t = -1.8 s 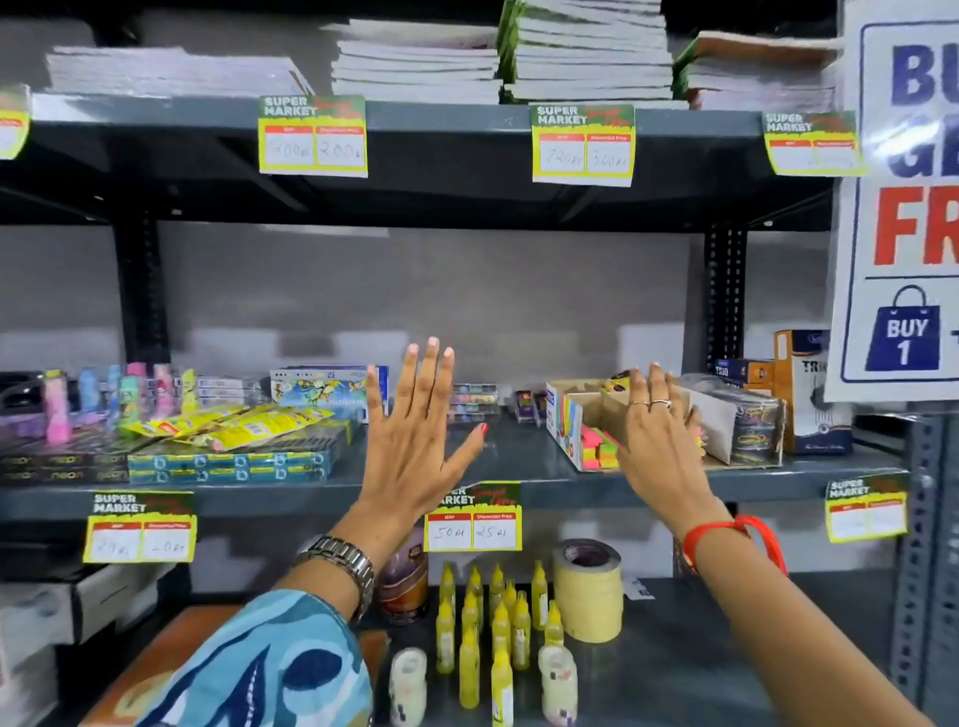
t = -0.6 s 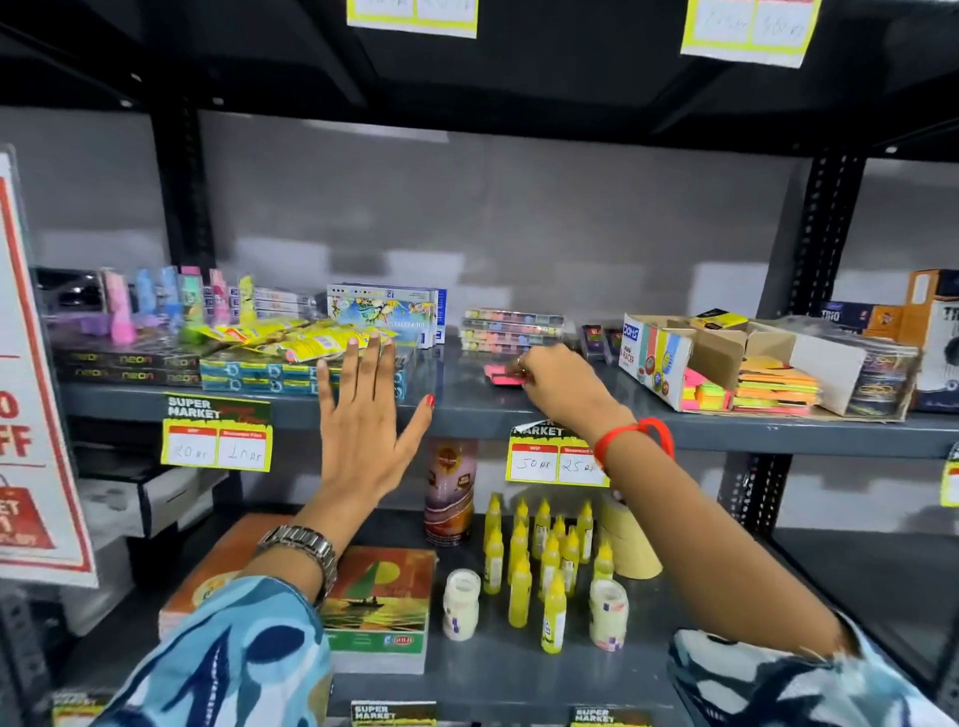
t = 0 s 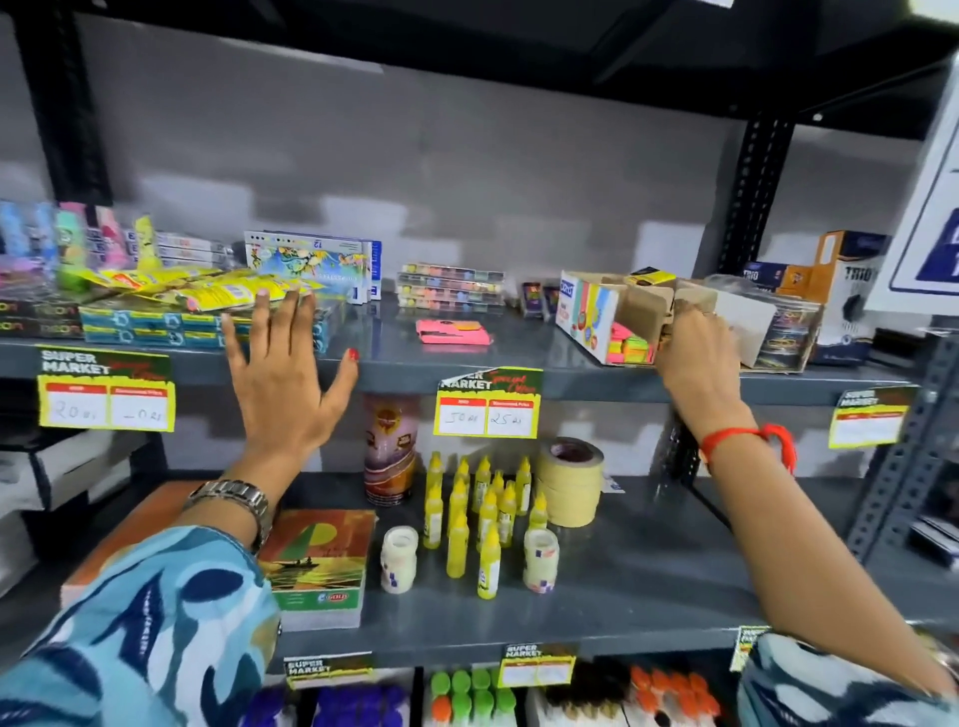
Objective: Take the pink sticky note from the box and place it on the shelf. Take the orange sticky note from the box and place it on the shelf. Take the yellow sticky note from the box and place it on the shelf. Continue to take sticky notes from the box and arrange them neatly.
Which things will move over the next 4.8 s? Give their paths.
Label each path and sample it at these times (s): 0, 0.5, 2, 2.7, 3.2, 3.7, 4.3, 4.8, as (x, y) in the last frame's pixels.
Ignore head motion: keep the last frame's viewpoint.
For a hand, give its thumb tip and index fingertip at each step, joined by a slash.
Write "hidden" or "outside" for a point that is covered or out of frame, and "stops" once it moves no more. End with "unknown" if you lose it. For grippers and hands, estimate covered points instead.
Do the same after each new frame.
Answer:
orange sticky note pad: (675, 289) (655, 246) (525, 335) stops
yellow sticky note pad: hidden hidden (595, 243) (456, 348) stops
orange sticky note pad: hidden hidden hidden (680, 341) (665, 298) (646, 247) (526, 327) (526, 327)
right hand: (686, 345)/(682, 323) (705, 264)/(694, 240) (642, 271)/(632, 238) (512, 344)/(475, 300) (687, 354)/(679, 350) (687, 267)/(687, 245) (575, 334)/(556, 316) (694, 381)/(689, 371)

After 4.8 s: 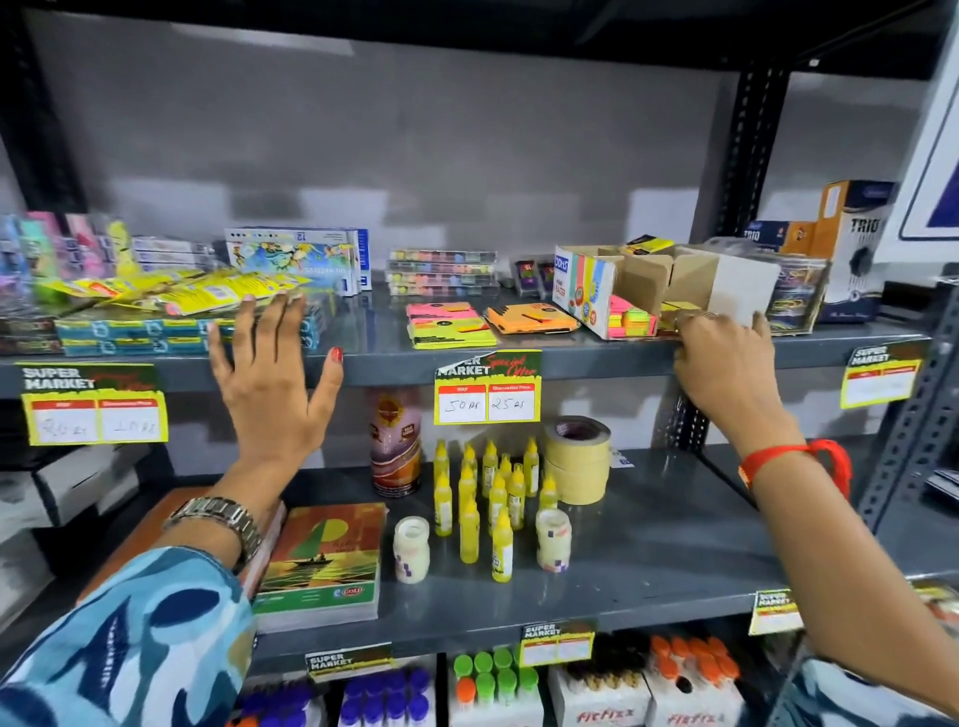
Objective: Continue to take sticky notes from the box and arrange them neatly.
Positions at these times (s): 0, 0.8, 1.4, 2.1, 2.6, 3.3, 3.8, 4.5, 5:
yellow sticky note pad: (451, 334) (451, 334) (451, 334) (451, 334) (451, 334) (422, 324) (432, 291) (686, 300) (689, 326)
yellow sticky note pad: (679, 312) (507, 280) (452, 328) (452, 328) (452, 328) (421, 316) (430, 282) (687, 292) (690, 319)
pink sticky note pad: (688, 324) (688, 324) (694, 287) (699, 252) (433, 296) (433, 307) stops
left hand: (332, 341)/(292, 295) (332, 339)/(292, 296) (333, 339)/(295, 295) (329, 338)/(291, 293) (330, 342)/(293, 298) (334, 344)/(296, 301) (332, 341)/(298, 298) (410, 364)/(369, 309) (395, 367)/(348, 311)
right hand: (699, 351)/(694, 341) (528, 292)/(521, 279) (674, 309)/(670, 295) (744, 284)/(735, 252) (458, 283)/(437, 279) (390, 331)/(448, 325) (403, 303)/(458, 276) (665, 296)/(708, 294) (705, 288)/(700, 314)

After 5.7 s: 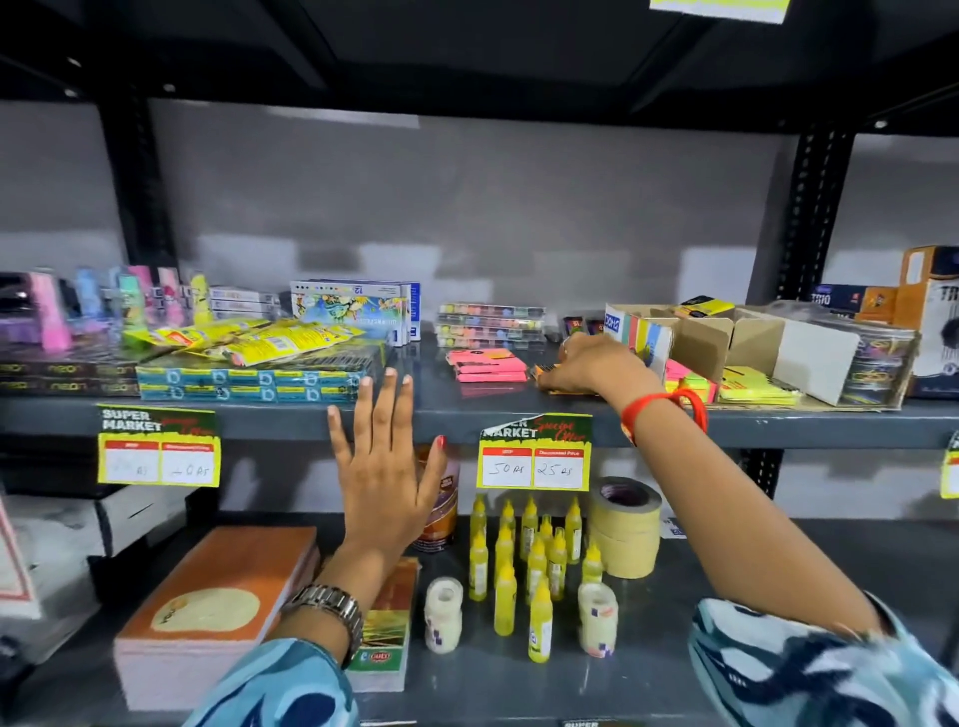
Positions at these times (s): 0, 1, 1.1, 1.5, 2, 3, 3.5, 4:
pink sticky note pad: (490, 375) (490, 375) (490, 375) (490, 375) (454, 361) (740, 343) (716, 364) (732, 369)
orange sticky note pad: (557, 384) (778, 390) stops
orange sticky note pad: (557, 376) (779, 381) stops
pink sticky note pad: (485, 360) (485, 360) (485, 360) (485, 360) (454, 355) (740, 335) (718, 350) (733, 353)
left hand: (439, 427)/(401, 376) (438, 431)/(403, 373) (438, 431)/(404, 375) (437, 433)/(400, 375) (422, 440)/(401, 380) (626, 403)/(593, 341) (703, 379)/(662, 314) (709, 375)/(639, 336)
right hand: (528, 377)/(566, 372) (723, 357)/(769, 359) (727, 342)/(751, 346) (723, 291)/(735, 271) (437, 372)/(470, 361) (737, 350)/(770, 352) (760, 361)/(750, 366) (744, 392)/(775, 328)

